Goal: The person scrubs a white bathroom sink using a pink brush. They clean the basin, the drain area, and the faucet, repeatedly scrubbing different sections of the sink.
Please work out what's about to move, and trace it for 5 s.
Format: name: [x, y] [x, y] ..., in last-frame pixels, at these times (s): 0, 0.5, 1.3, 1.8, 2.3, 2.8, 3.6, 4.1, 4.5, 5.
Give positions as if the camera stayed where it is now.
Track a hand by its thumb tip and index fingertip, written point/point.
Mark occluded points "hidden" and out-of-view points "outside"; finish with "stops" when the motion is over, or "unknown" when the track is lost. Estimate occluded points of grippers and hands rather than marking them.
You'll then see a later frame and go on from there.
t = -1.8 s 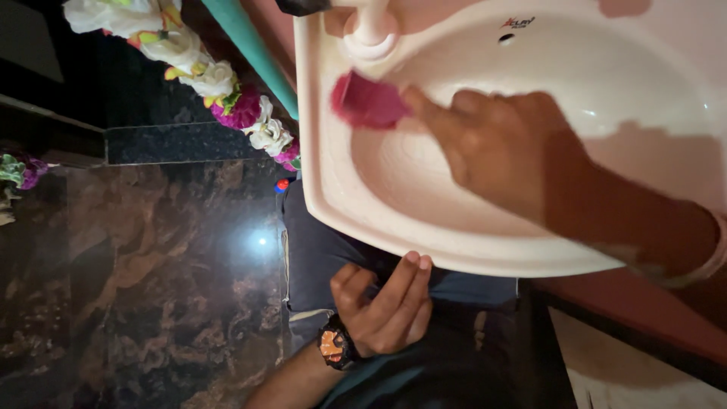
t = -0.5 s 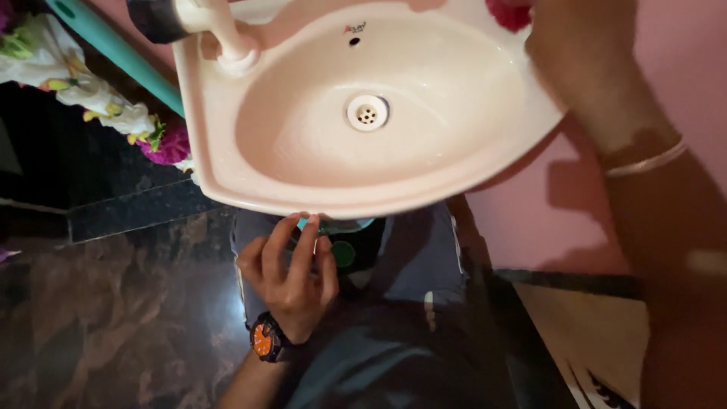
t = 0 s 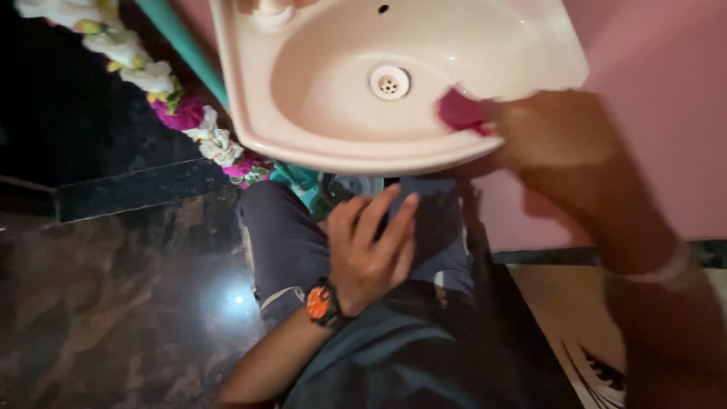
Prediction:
pink scrub brush: [467, 112] [423, 118] [407, 72] [440, 108] [487, 102] [514, 63] [547, 55] outside outside outside
left hand: [402, 223]/[406, 197] [359, 192]/[346, 151] [373, 185]/[368, 119] [379, 118]/[406, 100] [420, 116]/[455, 105] [475, 82]/[487, 64] [493, 99]/[520, 59] [517, 14]/outside [488, 2]/outside [428, 5]/outside
right hand: [493, 125]/[502, 128] [449, 128]/[457, 133] [382, 222]/[392, 113] [556, 138]/[564, 96] [604, 123]/[640, 92] [624, 148]/[663, 121] [582, 145]/[585, 125] [558, 119]/[550, 105] [542, 109]/[533, 98] [528, 116]/[522, 107]

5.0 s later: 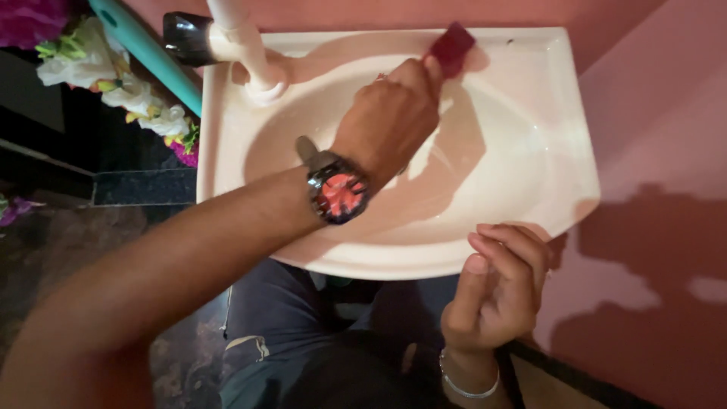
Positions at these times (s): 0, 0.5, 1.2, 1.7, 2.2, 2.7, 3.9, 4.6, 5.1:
pink scrub brush: [449, 53] [308, 69] [489, 149] [397, 209] [388, 176] [314, 224] [308, 238] [342, 179] [370, 140]
left hand: [409, 87]/[411, 63] [274, 126]/[279, 76] [469, 187]/[464, 184] [373, 324]/[371, 269] [286, 346]/[265, 314] [194, 246]/[150, 223] [175, 280]/[152, 233] [287, 224]/[255, 164] [296, 228]/[258, 151]
right hand: [473, 248]/[471, 234] [374, 269]/[375, 259] [427, 292]/[428, 275] [396, 272]/[410, 247] [414, 260]/[424, 210] [354, 246]/[345, 222] [360, 261]/[333, 225] [394, 192]/[392, 184] [408, 142]/[391, 127]

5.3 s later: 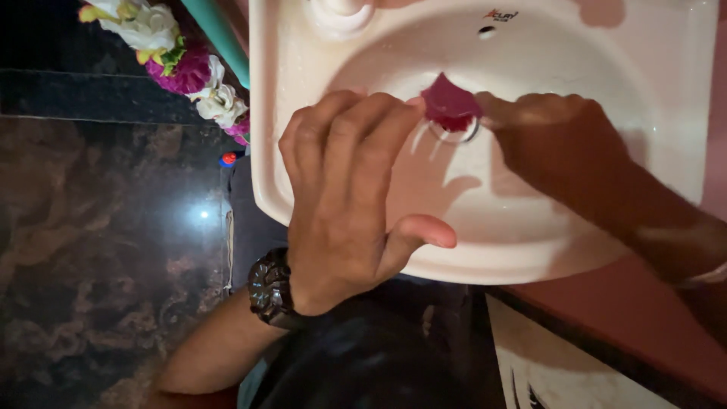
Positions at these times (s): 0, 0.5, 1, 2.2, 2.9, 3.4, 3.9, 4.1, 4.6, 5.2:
pink scrub brush: [454, 105] [492, 100] [449, 112] [419, 206] [340, 135] [367, 102] outside outside [671, 125] [398, 188]
left hand: [459, 234]/[403, 111] [461, 225]/[406, 103] [459, 213]/[402, 108] [405, 330]/[410, 166] [385, 346]/[388, 263] [403, 299]/[398, 239] [465, 279]/[453, 211] [459, 267]/[454, 227] [525, 331]/[547, 326] [489, 343]/[500, 351]
right hand: [506, 118]/[481, 99] [543, 113]/[518, 83] [501, 136]/[472, 106] [464, 206]/[431, 184] [417, 178]/[390, 130] [439, 148]/[417, 105] [431, 9]/outside [457, 16]/[451, 5] [675, 225]/[669, 209] [481, 236]/[458, 194]

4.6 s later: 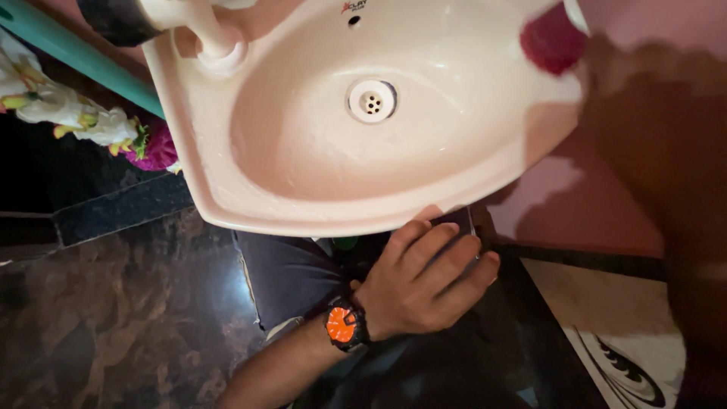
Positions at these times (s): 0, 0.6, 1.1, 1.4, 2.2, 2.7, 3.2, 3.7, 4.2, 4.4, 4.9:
pink scrub brush: [558, 41] [321, 182] [443, 127] [315, 110] [353, 84] [340, 150] [391, 77] [363, 182] [215, 110] [206, 88] [290, 53]
left hand: [479, 271]/[490, 259] [445, 291]/[442, 291] [434, 286]/[438, 274] [428, 268]/[423, 244] [410, 299]/[416, 283] [432, 308]/[417, 293] [404, 298]/[394, 296] [393, 304]/[369, 306] [374, 293]/[382, 290] [381, 291]/[388, 291] [465, 278]/[463, 238]
right hand: [602, 127]/[596, 115] [408, 199]/[376, 170] [488, 118]/[466, 121] [362, 103]/[363, 106] [397, 95]/[401, 95] [376, 158]/[370, 145] [431, 85]/[435, 80] [404, 186]/[391, 166] [295, 124]/[262, 94] [274, 95]/[250, 75] [335, 62]/[317, 47]

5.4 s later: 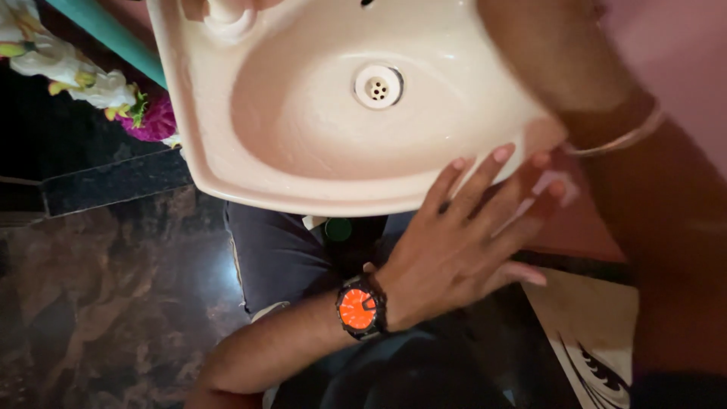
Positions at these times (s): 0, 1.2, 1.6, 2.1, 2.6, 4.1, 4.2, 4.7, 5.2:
pink scrub brush: hidden [419, 146] [350, 146] [388, 131] [352, 126] [401, 94] [414, 93] [466, 121] [503, 91]
left hand: [537, 277]/[545, 203] [396, 222]/[346, 145] [385, 307]/[381, 240] [269, 344]/[267, 282] [262, 281]/[262, 229] [337, 133]/[364, 98] [372, 103]/[375, 91] [405, 122]/[443, 104] [421, 104]/[466, 72]
right hand: [476, 10]/[473, 1] [466, 144]/[450, 138] [407, 141]/[376, 137] [401, 138]/[380, 131] [359, 138]/[342, 126] [359, 230]/[370, 152] [396, 200]/[408, 153] [454, 247]/[452, 226] [455, 259]/[455, 241]

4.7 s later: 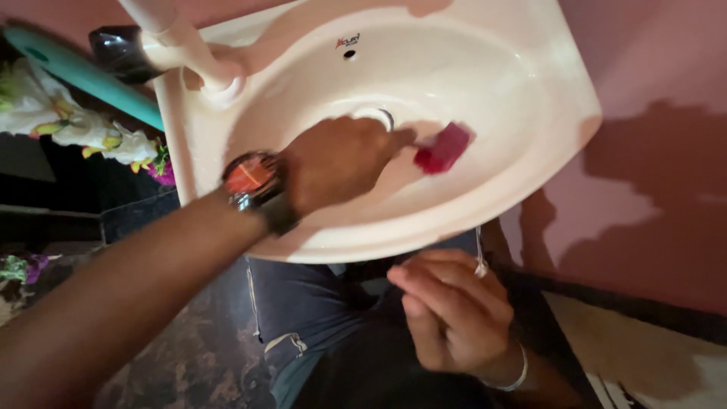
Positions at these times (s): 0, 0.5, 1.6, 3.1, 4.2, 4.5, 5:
pink scrub brush: [441, 148] [479, 114] [556, 80] hidden outside outside [245, 38]
left hand: [377, 155]/[416, 133] [395, 135]/[439, 98] [483, 136]/[524, 63] [396, 20]/[393, 11] [516, 28]/[518, 4] [421, 63]/[437, 23] [297, 105]/[291, 85]
right hand: [411, 287]/[405, 266] [414, 299]/[410, 281] [494, 225]/[507, 195] [316, 19]/[344, 22] outside [420, 6]/[417, 20] [234, 90]/[227, 78]

